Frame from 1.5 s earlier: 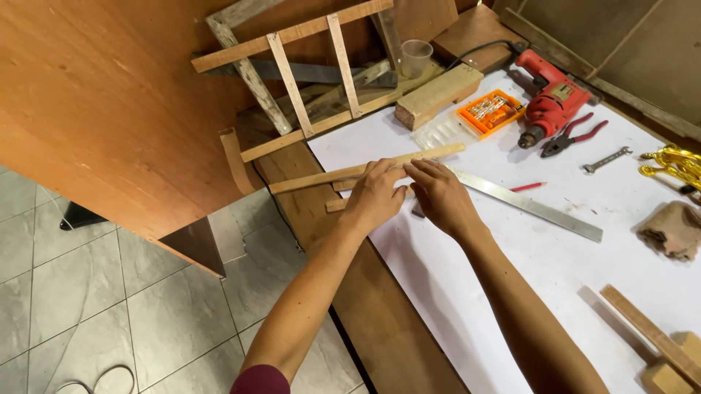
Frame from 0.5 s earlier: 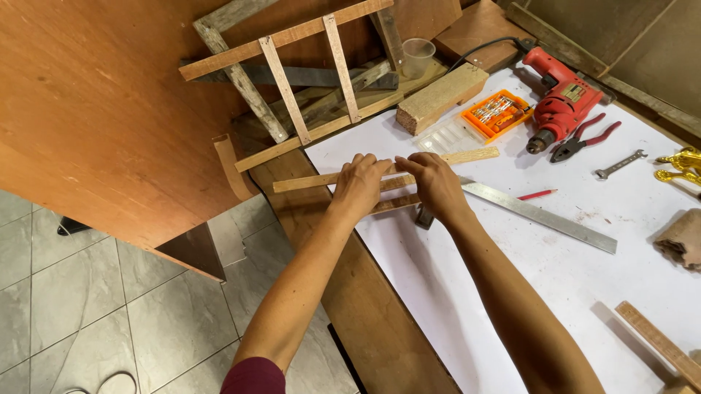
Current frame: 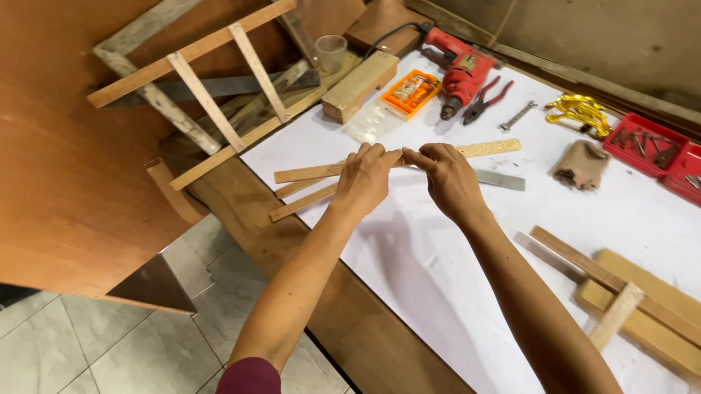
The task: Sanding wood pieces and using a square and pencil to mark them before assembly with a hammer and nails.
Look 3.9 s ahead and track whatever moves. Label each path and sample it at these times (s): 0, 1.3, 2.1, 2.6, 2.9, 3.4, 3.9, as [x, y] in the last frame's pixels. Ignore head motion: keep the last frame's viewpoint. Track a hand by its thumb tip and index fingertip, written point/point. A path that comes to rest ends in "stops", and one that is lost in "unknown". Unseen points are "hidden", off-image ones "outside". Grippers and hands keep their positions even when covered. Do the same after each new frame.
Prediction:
long light wooden strip: [398, 161] outside outside outside outside [673, 363] outside
wooden rail with two nailed slats: [633, 295] [633, 295] [633, 295] [675, 289] [698, 278] outside outside
left hand: [382, 168]/[400, 156] outside [636, 365]/[644, 345] [602, 314]/[612, 300] [618, 301]/[626, 292] [624, 268]/[636, 257] [663, 364]/[671, 342]
right hand: [433, 166]/[405, 151] outside outside outside outside outside outside

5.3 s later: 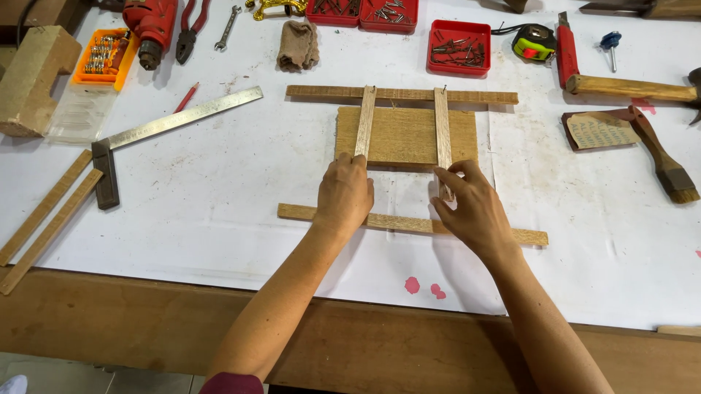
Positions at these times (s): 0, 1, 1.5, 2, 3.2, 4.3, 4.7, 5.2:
wooden rail with two nailed slats: [403, 95] [395, 111] stops
metal try square: [158, 126] [158, 126] [158, 126] [158, 126] [155, 137] [169, 130] [177, 116] [252, 117]
left hand: [368, 182]/[360, 167] [437, 187]/[437, 170] [444, 191]/[448, 162] [326, 185]/[321, 158] [191, 141]/[204, 126] [190, 140]/[204, 112] [193, 134]/[216, 99] [275, 126]/[314, 91]
right hand: [436, 200]/[436, 169] [444, 201]/[447, 170] [452, 204]/[455, 167] [335, 193]/[326, 161] [216, 131]/[206, 121] [232, 127]/[209, 110] [247, 117]/[219, 96] [350, 122]/[319, 91]

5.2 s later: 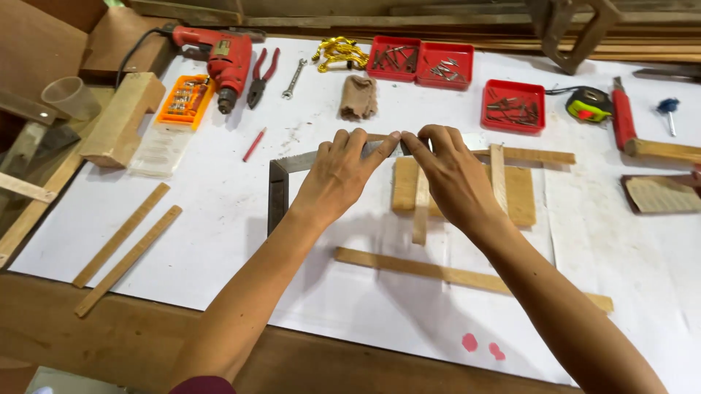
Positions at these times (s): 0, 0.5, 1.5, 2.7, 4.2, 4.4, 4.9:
long light wooden strip: [471, 279] [471, 279] [471, 279] [461, 241] [456, 237] stops
metal try square: [345, 156] [479, 251] [474, 283] [465, 266] [461, 258] stops
left hand: [352, 161]/[397, 131] [478, 251]/[526, 236] [480, 292]/[513, 281] [466, 274]/[507, 259] [462, 265]/[483, 253] [473, 272]/[468, 261] [471, 276]/[476, 245]
right hand: [432, 163]/[406, 132] [572, 280]/[542, 238] [547, 315]/[544, 289] [569, 281]/[564, 251] [571, 275]/[555, 244] stops

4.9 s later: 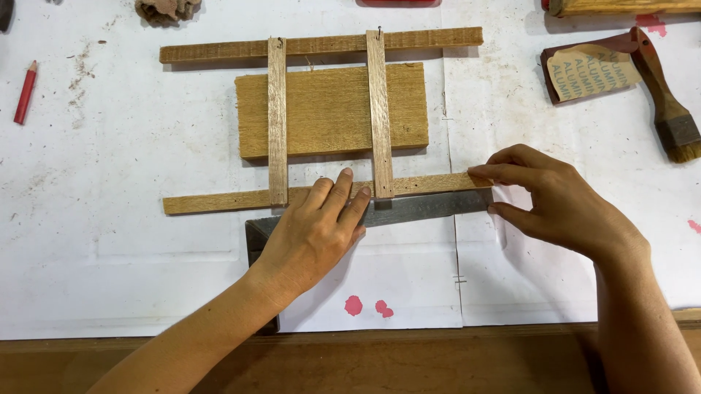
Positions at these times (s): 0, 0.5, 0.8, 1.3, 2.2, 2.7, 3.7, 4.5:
long light wooden strip: [329, 193] [326, 200] [320, 205] [319, 204] [316, 207] [321, 201] stops
left hand: [360, 233]/[362, 193] [333, 212]/[364, 196] [329, 214]/[356, 199] [365, 245]/[366, 213] [354, 233]/[367, 212] [363, 238]/[370, 213] [369, 233]/[374, 212] [362, 250]/[368, 232]
right hand: [482, 208]/[470, 173] [483, 197]/[469, 177] [479, 203]/[463, 186] [424, 247]/[418, 214] [380, 269]/[377, 231] [405, 258]/[414, 213] [407, 260]/[419, 211] [390, 262]/[385, 220]

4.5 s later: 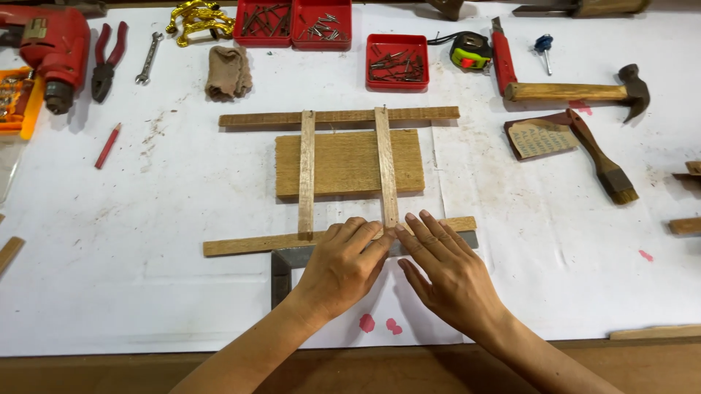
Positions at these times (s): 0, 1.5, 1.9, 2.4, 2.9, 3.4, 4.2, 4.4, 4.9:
red pencil: [107, 146] [107, 146] [123, 141] [144, 135] [166, 129] [249, 149] [359, 194] [355, 200] [342, 214]
left hand: [383, 250]/[388, 234] [131, 143]/[128, 135] [125, 137]/[124, 131] [122, 134]/[122, 134] [174, 134]/[172, 133] [272, 142]/[266, 136] [381, 200]/[379, 194] [372, 206]/[370, 202] [358, 212]/[365, 213]
right hand: [404, 263]/[400, 225] [144, 151]/[124, 126] [137, 133]/[118, 117] [142, 131]/[116, 121] [193, 127]/[177, 124] [288, 141]/[277, 134] [398, 198]/[390, 184] [405, 209]/[402, 191] [392, 240]/[387, 200]

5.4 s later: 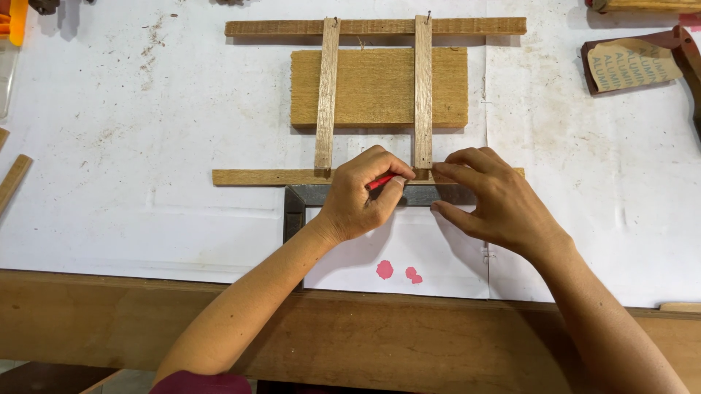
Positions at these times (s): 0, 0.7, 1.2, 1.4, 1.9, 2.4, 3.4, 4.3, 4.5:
red pencil: [381, 182] [391, 177] [434, 190] [437, 189] [396, 173] [389, 174] stops
left hand: [397, 180]/[406, 180] [410, 183]/[413, 181] [431, 204]/[433, 201] [431, 205]/[433, 203] [408, 178]/[418, 172] [410, 176]/[405, 180] stops
right hand: [438, 208]/[436, 169] [472, 205]/[465, 157] [485, 168]/[478, 163] [482, 166]/[476, 164] [438, 207]/[432, 175] stops

